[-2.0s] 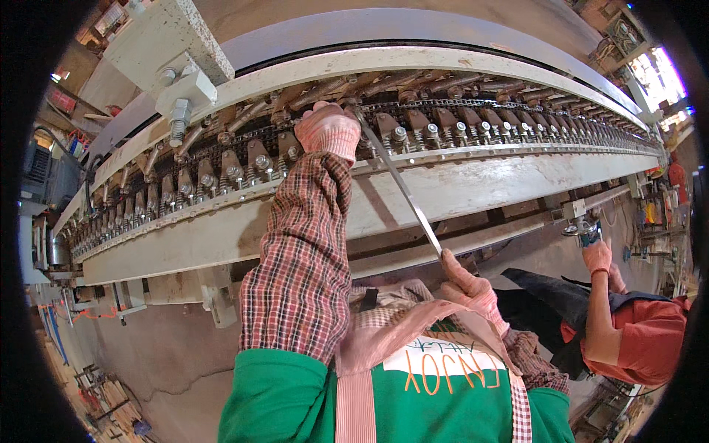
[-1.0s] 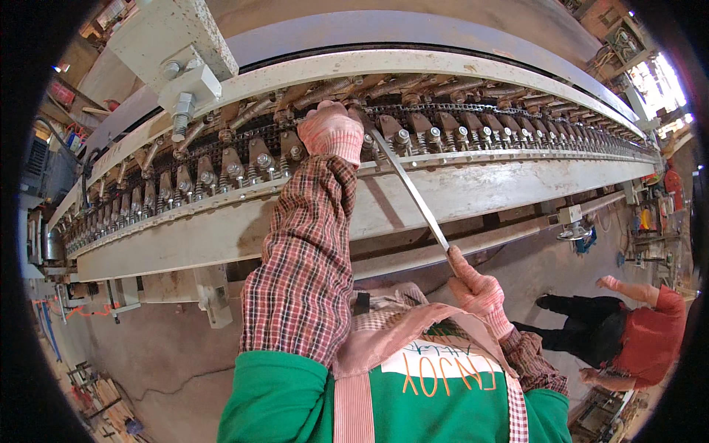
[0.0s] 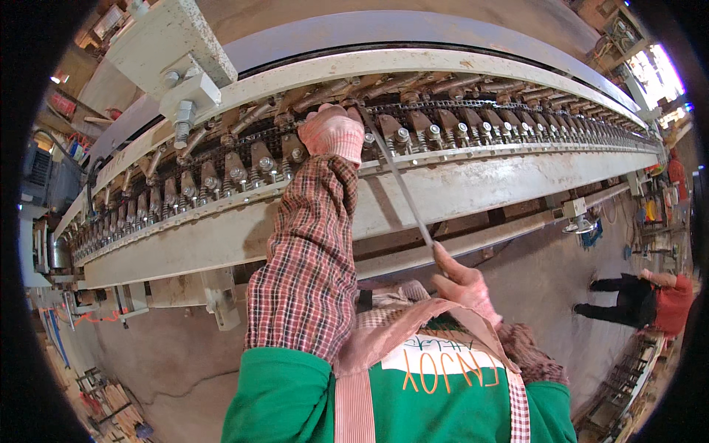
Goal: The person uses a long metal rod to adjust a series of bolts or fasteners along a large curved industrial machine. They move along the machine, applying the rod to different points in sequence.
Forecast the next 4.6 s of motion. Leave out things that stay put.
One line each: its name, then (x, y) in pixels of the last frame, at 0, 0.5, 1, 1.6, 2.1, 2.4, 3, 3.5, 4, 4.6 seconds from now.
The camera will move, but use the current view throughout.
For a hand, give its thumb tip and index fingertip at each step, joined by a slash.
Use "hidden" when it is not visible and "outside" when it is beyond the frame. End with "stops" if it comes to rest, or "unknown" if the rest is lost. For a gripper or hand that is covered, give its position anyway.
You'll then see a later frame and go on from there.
long flat metal rod: (403, 188) (409, 185) (406, 186) (440, 219) (461, 207) (453, 210) (481, 217) (468, 211) (441, 187) (527, 234)
left hand: (354, 110)/(334, 119) (350, 111)/(330, 114) (348, 107)/(329, 115) (464, 224)/(460, 225) (471, 211)/(454, 210) (431, 172)/(426, 155) (431, 168)/(428, 151) (466, 226)/(451, 236) (446, 206)/(445, 210) (530, 273)/(526, 270)
right hand: (432, 276)/(433, 246) (447, 272)/(446, 240) (436, 275)/(438, 244) (454, 325)/(458, 295) (490, 308)/(474, 304) (483, 306)/(477, 293) (500, 289)/(497, 258) (488, 292)/(486, 258) (447, 272)/(448, 237) (534, 341)/(512, 325)

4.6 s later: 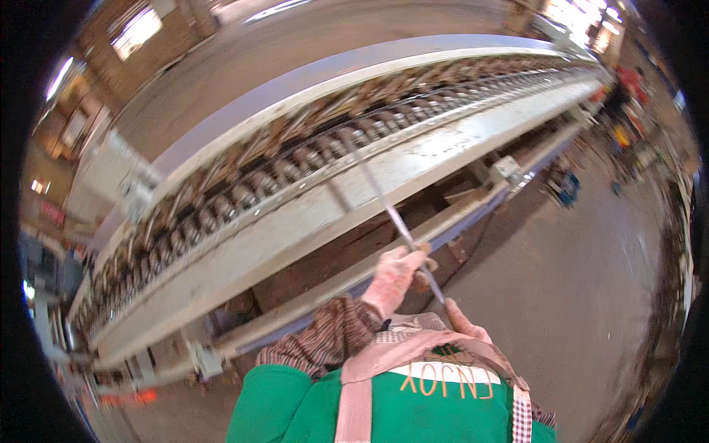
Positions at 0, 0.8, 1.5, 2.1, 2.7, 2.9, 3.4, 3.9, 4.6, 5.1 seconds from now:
long flat metal rod: (393, 215) (402, 189) (398, 185) (393, 185) (401, 187) (399, 192) (401, 187) stops
left hand: (422, 250)/(426, 250) (414, 200)/(419, 211) (413, 202)/(416, 206) (412, 195)/(413, 208) (416, 197)/(418, 208) (413, 202)/(414, 209) (412, 193)/(412, 204) (414, 192)/(414, 203) (417, 194)/(418, 201) (417, 199)/(418, 202)
right hand: (448, 318)/(423, 308) (437, 294)/(443, 271) (440, 281)/(442, 259) (433, 271)/(433, 257) (442, 280)/(443, 259) (431, 282)/(435, 268) (441, 272)/(438, 248) (442, 272)/(439, 244) (445, 270)/(443, 256) (442, 270)/(440, 254)

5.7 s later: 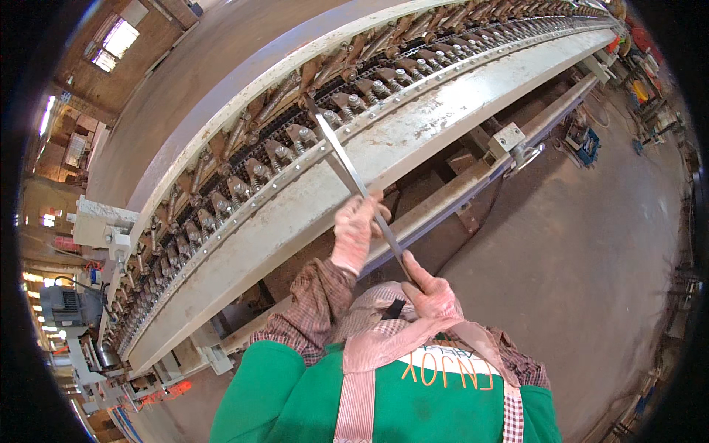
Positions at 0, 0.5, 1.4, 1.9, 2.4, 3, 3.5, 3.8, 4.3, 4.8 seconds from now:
long flat metal rod: (362, 189) (381, 185) (375, 181) (377, 193) (343, 187) (357, 197) (364, 198) (358, 187) (394, 184) (425, 171)
left hand: (374, 198)/(382, 198) (393, 200)/(404, 197) (383, 195)/(400, 194) (393, 207)/(401, 214) (357, 201)/(369, 208) (363, 199)/(374, 203) (375, 198)/(386, 207) (366, 192)/(377, 195) (415, 220)/(426, 221) (448, 196)/(460, 197)
right hand: (406, 287)/(409, 256) (444, 287)/(438, 253) (432, 286)/(426, 254) (426, 301)/(431, 268) (381, 300)/(380, 264) (392, 303)/(391, 268) (412, 307)/(408, 276) (395, 294)/(393, 262) (435, 318)/(448, 283) (485, 293)/(489, 254)

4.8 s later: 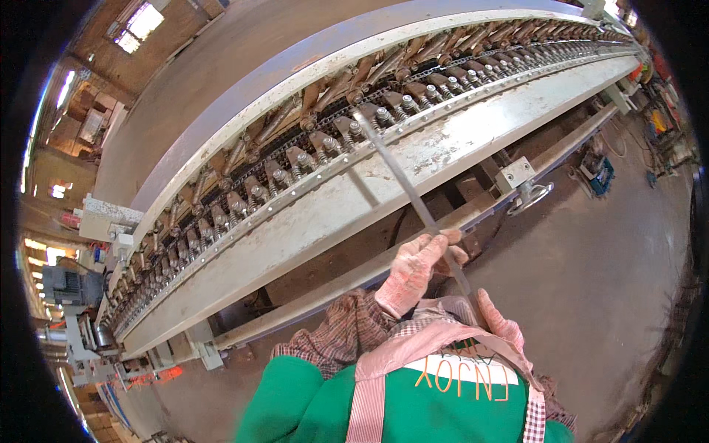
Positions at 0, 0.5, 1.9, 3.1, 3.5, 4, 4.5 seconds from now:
long flat metal rod: (420, 207) (402, 209) (411, 213) (488, 185) (535, 167) (521, 146) (507, 141)
left hand: (440, 237)/(453, 237) (336, 181)/(324, 169) (319, 124)/(313, 123) (339, 297)/(330, 283) (420, 307)/(412, 291) (538, 168)/(527, 163) (530, 170)/(524, 165)
right hand: (466, 334)/(476, 295) (445, 302)/(446, 271) (442, 300)/(432, 263) (524, 291)/(518, 258) (557, 260)/(559, 229) (562, 224)/(559, 195) (553, 229)/(549, 199)

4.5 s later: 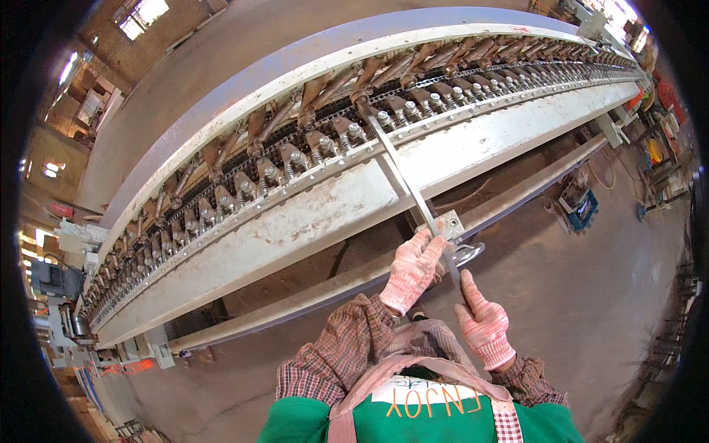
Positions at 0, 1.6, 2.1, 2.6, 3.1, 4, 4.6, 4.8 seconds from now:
long flat metal rod: (419, 199) (404, 207) (403, 200) (413, 193) (399, 192) (399, 206) stops
left hand: (440, 238)/(441, 228) (417, 227)/(420, 234) (424, 234)/(433, 232) (434, 230)/(446, 230) (413, 223)/(418, 234) (402, 230)/(427, 229) (394, 230)/(428, 238) (393, 226)/(428, 233)
right hand: (460, 309)/(465, 272) (418, 303)/(429, 269) (442, 309)/(451, 268) (458, 307)/(458, 266) (412, 299)/(421, 271) (428, 326)/(437, 295) (414, 329)/(427, 297) (415, 327)/(426, 293)

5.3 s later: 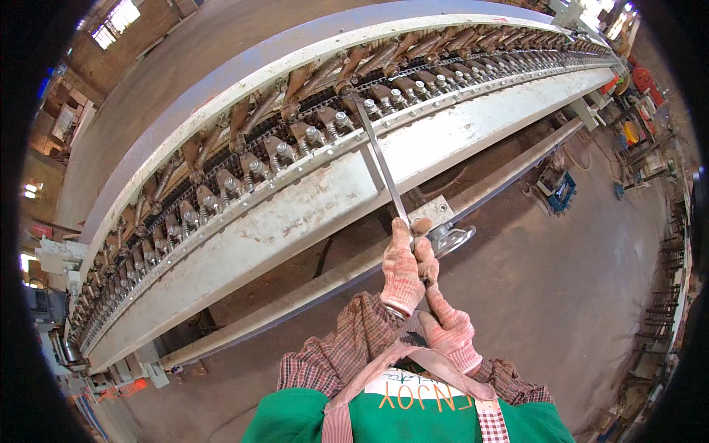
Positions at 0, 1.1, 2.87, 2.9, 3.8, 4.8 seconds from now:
long flat metal rod: (393, 192) (392, 174) (401, 185) (399, 186) (396, 180) (373, 219)
left hand: (396, 219)/(427, 225) (394, 196)/(424, 203) (399, 203)/(431, 207) (399, 201)/(432, 206) (396, 197)/(426, 206) (397, 245)/(421, 251)
right hand: (421, 315)/(429, 283) (426, 289)/(431, 257) (440, 295)/(439, 261) (442, 294)/(440, 259) (421, 289)/(429, 256) (437, 311)/(439, 280)

